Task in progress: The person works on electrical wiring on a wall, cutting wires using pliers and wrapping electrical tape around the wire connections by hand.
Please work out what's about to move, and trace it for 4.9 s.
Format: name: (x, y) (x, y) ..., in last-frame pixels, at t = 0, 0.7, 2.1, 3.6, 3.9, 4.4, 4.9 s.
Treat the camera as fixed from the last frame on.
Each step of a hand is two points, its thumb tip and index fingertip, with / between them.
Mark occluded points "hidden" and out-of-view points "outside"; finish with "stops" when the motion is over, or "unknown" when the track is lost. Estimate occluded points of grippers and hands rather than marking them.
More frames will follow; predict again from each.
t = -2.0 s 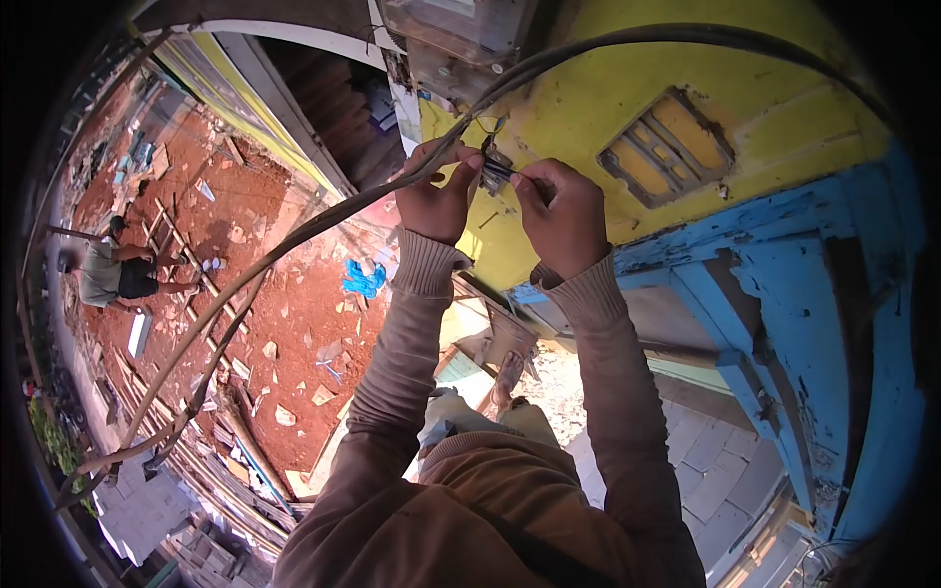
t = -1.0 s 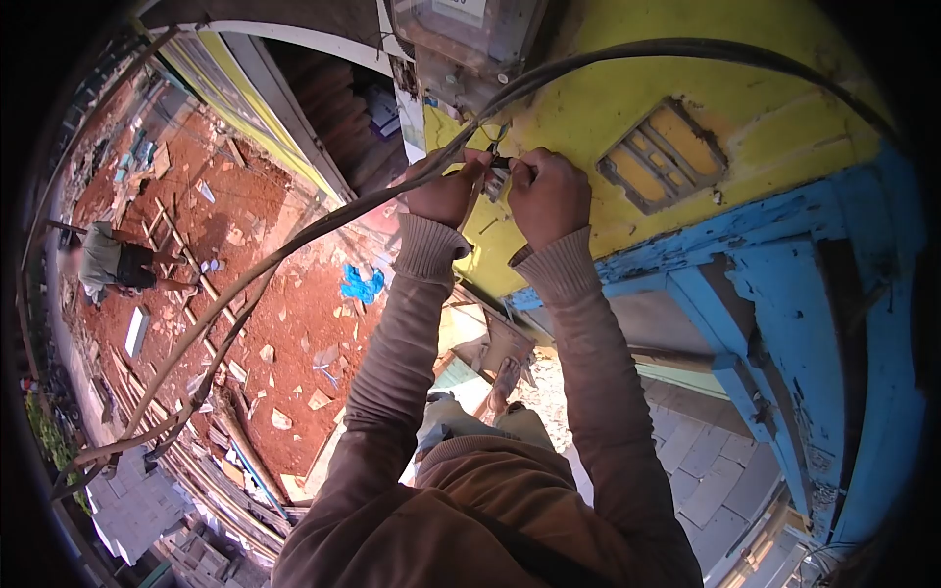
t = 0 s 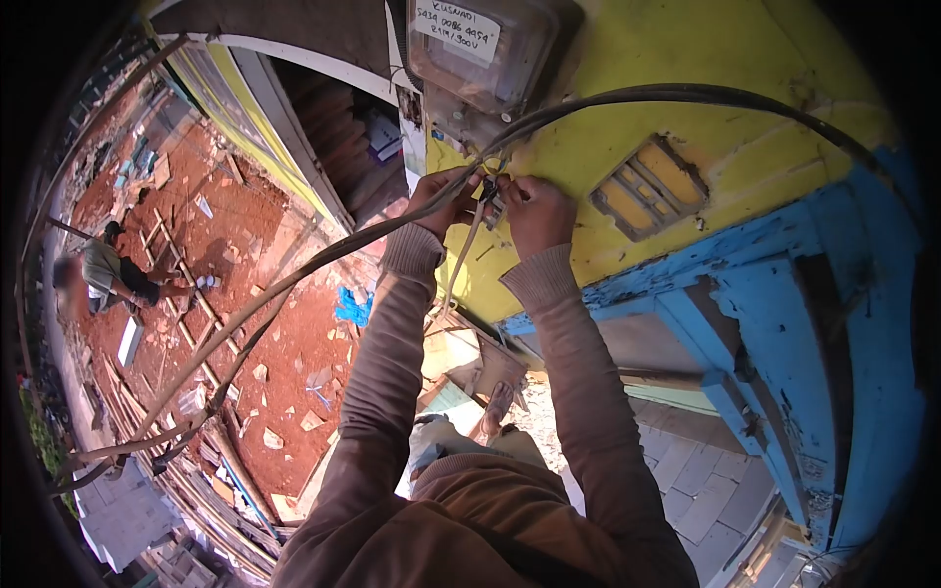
black electrical tape strip: (488, 187) (484, 181) (508, 195) (492, 185) (489, 183) (483, 178) (491, 187)
left hand: (476, 177)/(481, 173) (475, 174)/(472, 165) (498, 209)/(467, 176) (472, 165)/(479, 176) (469, 162)/(476, 172) (463, 164)/(463, 167) (457, 167)/(450, 157)
right hand: (501, 182)/(513, 194) (508, 184)/(522, 199) (530, 206)/(530, 194) (510, 203)/(501, 187) (500, 199)/(495, 185) stops

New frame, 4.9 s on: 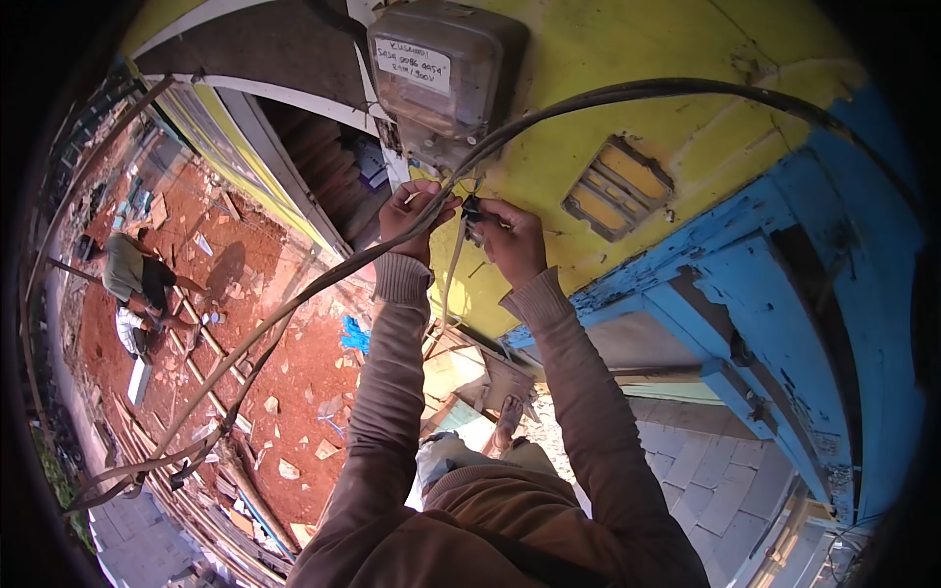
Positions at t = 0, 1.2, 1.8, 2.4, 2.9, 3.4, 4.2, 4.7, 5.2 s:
left hand: (437, 190)/(430, 182) (456, 225)/(451, 214) (462, 225)/(460, 217) (448, 216)/(455, 211) (456, 212)/(458, 208) (460, 211)/(458, 212) (459, 219)/(460, 212) (465, 223)/(466, 217) (461, 223)/(464, 221)
right hand: (482, 219)/(473, 210) (453, 222)/(462, 227) (504, 213)/(506, 222) (473, 221)/(472, 230) (472, 218)/(473, 226) (460, 234)/(478, 216) (479, 223)/(483, 214) (487, 226)/(489, 222) (476, 212)/(475, 216)

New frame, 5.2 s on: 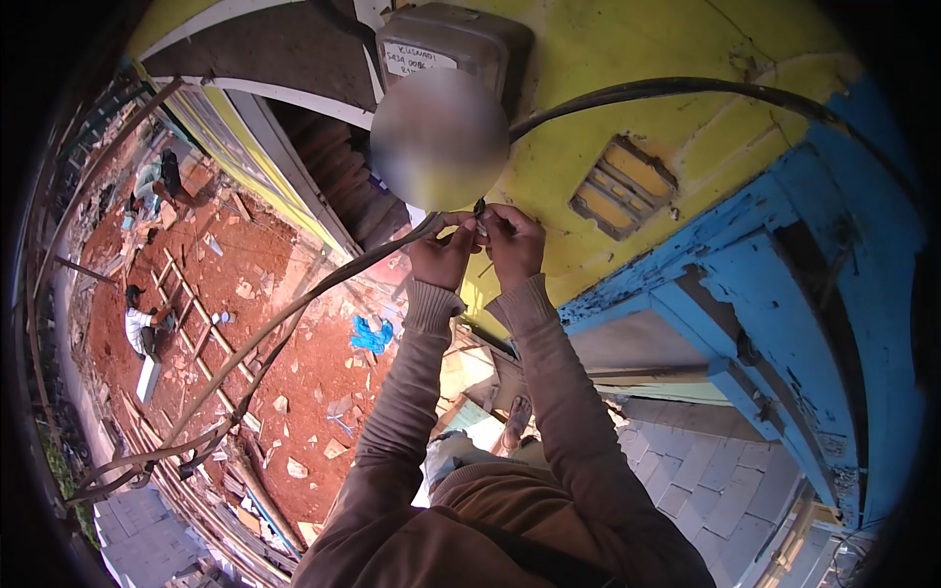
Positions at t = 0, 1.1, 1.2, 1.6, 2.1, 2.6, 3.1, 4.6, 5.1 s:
left hand: (471, 223)/(473, 220) (479, 213)/(477, 208) (480, 216)/(478, 210) (476, 220)/(480, 209) (477, 220)/(481, 211) (473, 215)/(468, 211) (459, 200)/(477, 204) (461, 212)/(468, 207) (460, 208)/(471, 208)
right hand: (485, 212)/(484, 216) (490, 210)/(486, 210) (486, 209)/(482, 209) (491, 207)/(481, 213) (490, 199)/(484, 206) (487, 200)/(483, 208) (491, 203)/(482, 207) (475, 195)/(473, 198) (482, 207)/(484, 210)

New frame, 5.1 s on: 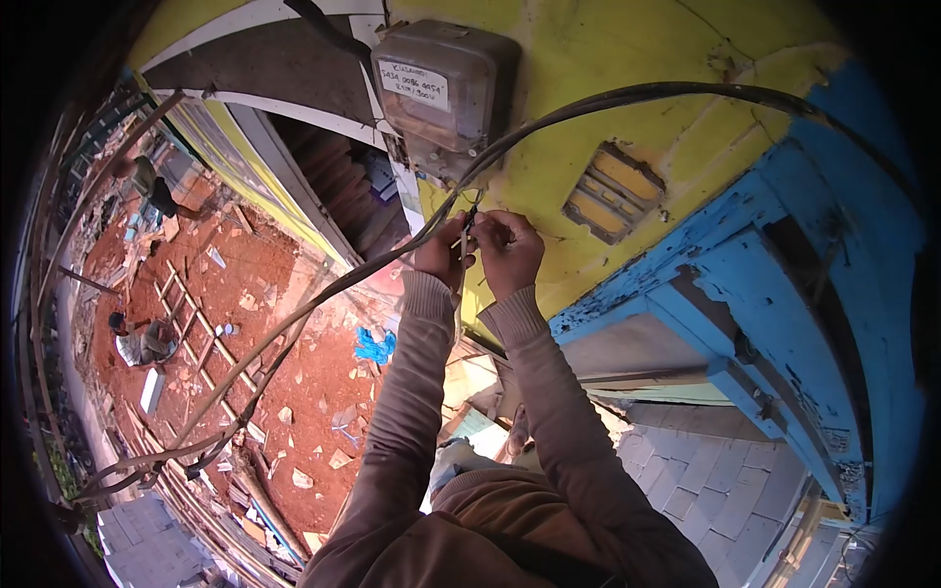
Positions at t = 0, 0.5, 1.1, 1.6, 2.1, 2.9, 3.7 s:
beige electrical wire with spliced end: (465, 243) (465, 241) (465, 229) (461, 222) (466, 227) (457, 247) (457, 262)
roll of black electrical tape: (765, 401) (765, 401) (765, 401) (751, 354) (749, 361) (490, 261) (488, 266)
left hand: (458, 218)/(468, 218) (461, 218)/(467, 217) (461, 222)/(465, 222) (461, 220)/(461, 229) (459, 223)/(462, 227) (446, 240)/(450, 239) (451, 248)/(459, 242)
right hand: (478, 216)/(481, 219) (477, 218)/(479, 220) (478, 219)/(478, 228) (738, 380)/(755, 362) (743, 376)/(758, 361) (477, 261)/(487, 249) (479, 269)/(488, 250)

